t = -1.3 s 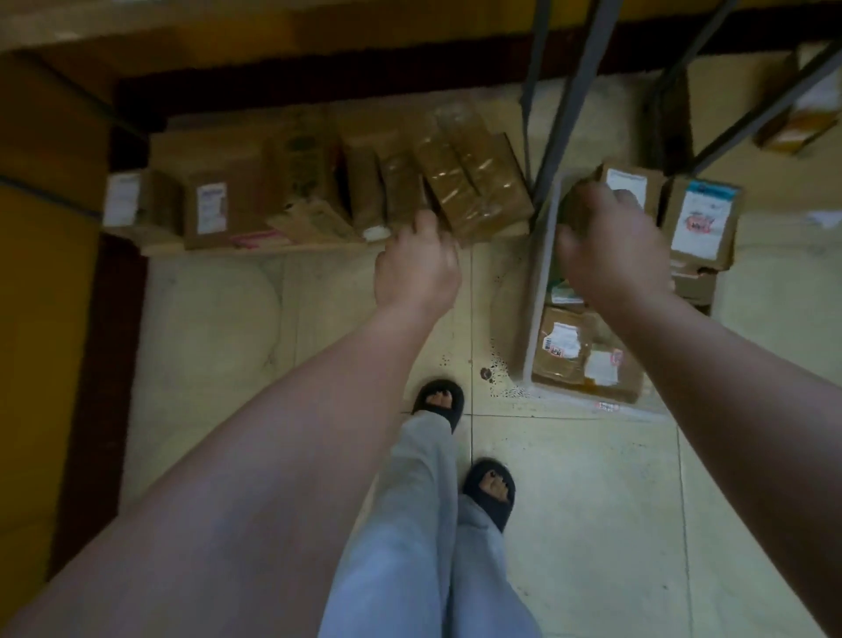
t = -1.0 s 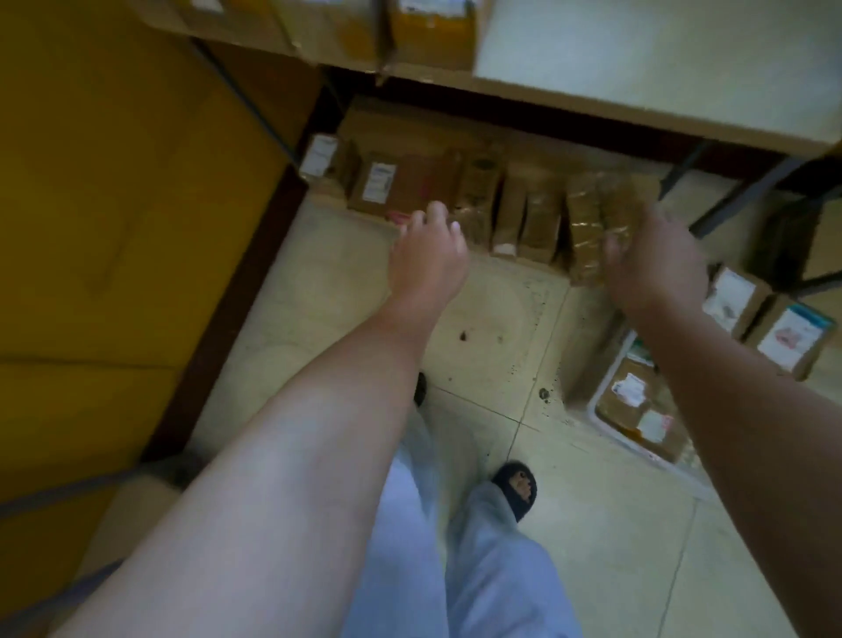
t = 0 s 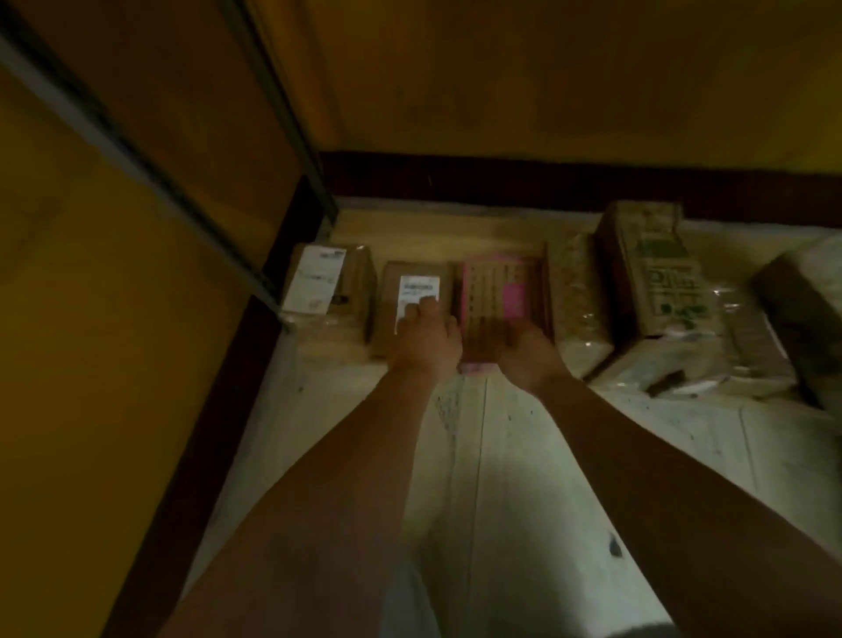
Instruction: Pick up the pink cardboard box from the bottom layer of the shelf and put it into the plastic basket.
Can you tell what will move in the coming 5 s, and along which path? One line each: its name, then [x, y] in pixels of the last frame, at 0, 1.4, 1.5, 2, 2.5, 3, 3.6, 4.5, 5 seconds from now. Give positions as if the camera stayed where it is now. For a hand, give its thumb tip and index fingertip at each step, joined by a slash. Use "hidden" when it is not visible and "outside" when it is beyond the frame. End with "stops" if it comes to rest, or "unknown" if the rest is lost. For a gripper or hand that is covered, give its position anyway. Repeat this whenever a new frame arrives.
pink cardboard box: [500, 309] [481, 246] [479, 251] [490, 259] [476, 265] [455, 265] [469, 247] [811, 368] outside
left hand: [450, 318]/[433, 309] [468, 251]/[484, 247] [456, 251]/[479, 252] [442, 244]/[469, 251] [455, 256]/[461, 256] [434, 254]/[440, 254] [429, 229]/[451, 239] [671, 313]/[663, 329] outside
right hand: [492, 340]/[495, 343] [533, 251]/[508, 246] [517, 258]/[507, 255] [515, 262]/[516, 246] [506, 268]/[515, 245] [486, 267]/[484, 248] [506, 246]/[497, 229] outside outside

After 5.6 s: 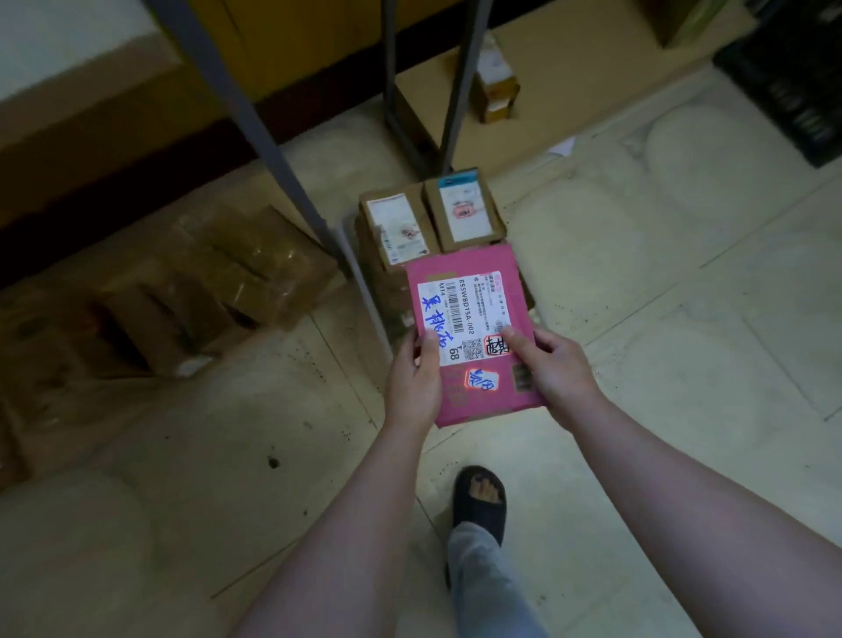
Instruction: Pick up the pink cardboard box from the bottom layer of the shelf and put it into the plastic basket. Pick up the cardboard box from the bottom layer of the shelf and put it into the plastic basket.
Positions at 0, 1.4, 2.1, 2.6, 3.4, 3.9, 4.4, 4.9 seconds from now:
pink cardboard box: [475, 332] [492, 338] stops
diamond-patterned cardboard box: outside outside outside outside outside [16, 389] [13, 402] [4, 409]
left hand: [429, 326]/[433, 324] [464, 341]/[466, 346] [454, 325]/[449, 333] [291, 359]/[288, 350] outside [14, 395]/outside outside/[7, 398] outside
right hand: [499, 331]/[499, 328] [517, 324]/[515, 330] [515, 324]/[515, 324] [402, 312]/[394, 298] [5, 487]/[8, 431] [46, 430]/[32, 380] [17, 414]/[15, 387] outside/[29, 389]

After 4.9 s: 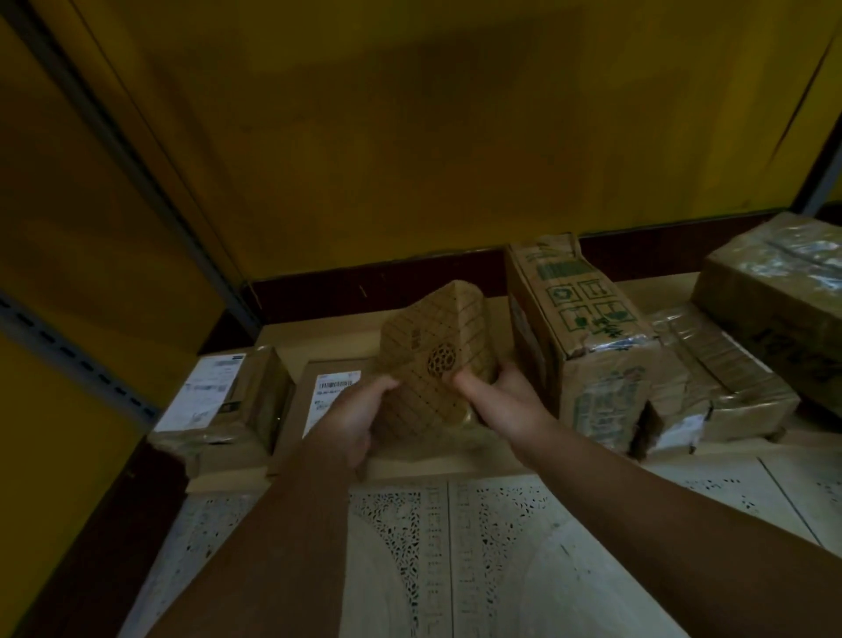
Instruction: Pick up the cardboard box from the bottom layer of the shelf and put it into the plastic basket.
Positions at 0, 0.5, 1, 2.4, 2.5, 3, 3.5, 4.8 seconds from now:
diamond-patterned cardboard box: [434, 364] [405, 337] [401, 358] [495, 7] hidden hidden hidden outside
left hand: [401, 370]/[406, 380] [421, 313]/[369, 307] [358, 338]/[384, 352] [298, 154]/[307, 199] [329, 3]/[330, 162] unknown
right hand: [439, 373]/[467, 356] [414, 392]/[419, 339] [439, 361]/[458, 329] [586, 125]/[619, 190] outside/[766, 148] unknown

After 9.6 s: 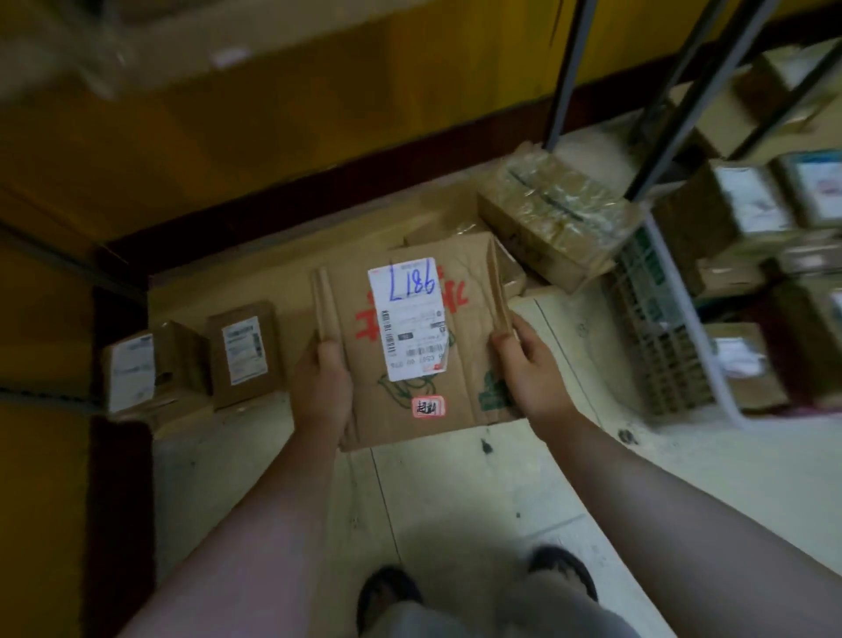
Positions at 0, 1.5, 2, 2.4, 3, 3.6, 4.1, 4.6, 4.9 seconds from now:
cardboard box with green and red print: [417, 339] [820, 193] [745, 213] [739, 215] [762, 189] [762, 189] [762, 189] hidden hidden
left hand: [327, 337]/[346, 345] outside/[806, 131] [766, 157]/[727, 171] [770, 156]/[724, 170] [796, 177]/[752, 188] [509, 285]/[470, 283] [375, 307]/[359, 301] [376, 302]/[369, 304] [376, 297]/[383, 310]
right hand: [494, 327]/[497, 305] outside outside outside outside [721, 228]/[715, 193] [511, 290]/[528, 261] [434, 309]/[459, 264] [435, 299]/[459, 258]

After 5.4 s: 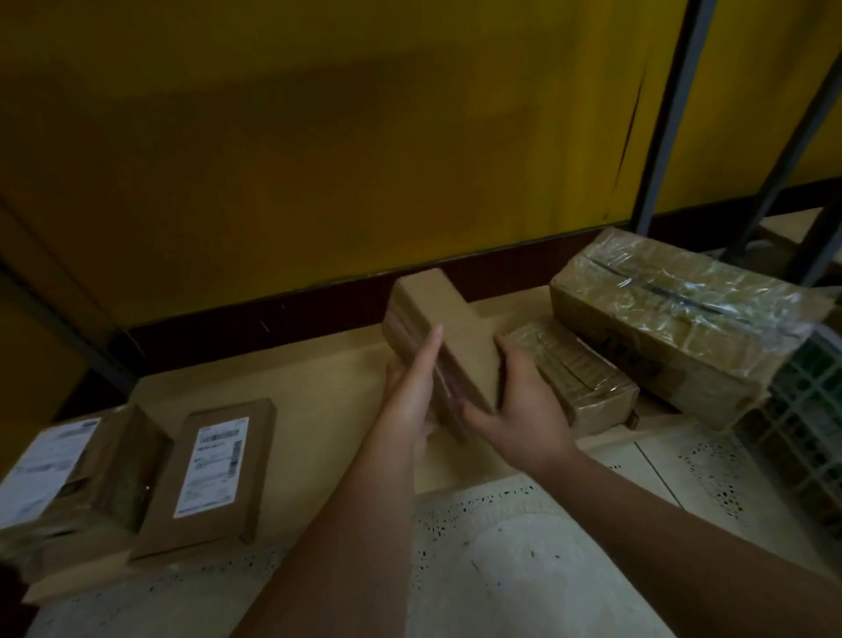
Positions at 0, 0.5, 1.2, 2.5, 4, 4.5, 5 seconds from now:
small box with red-and-white tape: [441, 345] [431, 368] [393, 390] [342, 430] [342, 430] [343, 432] [365, 404]
small clear-taped brown box: [576, 375] [576, 375] [576, 375] [507, 385] [465, 376] [413, 406] [441, 390]
left hand: [449, 322]/[426, 348] [431, 364]/[417, 356] [374, 371]/[380, 367] [473, 375]/[477, 390] [410, 342]/[436, 371] [324, 408]/[335, 442] [328, 395]/[353, 407]
right hand: [454, 399]/[492, 332] [452, 404]/[447, 376] [420, 378]/[420, 366] [507, 409]/[557, 368] [477, 373]/[470, 375] [423, 391]/[413, 399] [441, 389]/[439, 381]

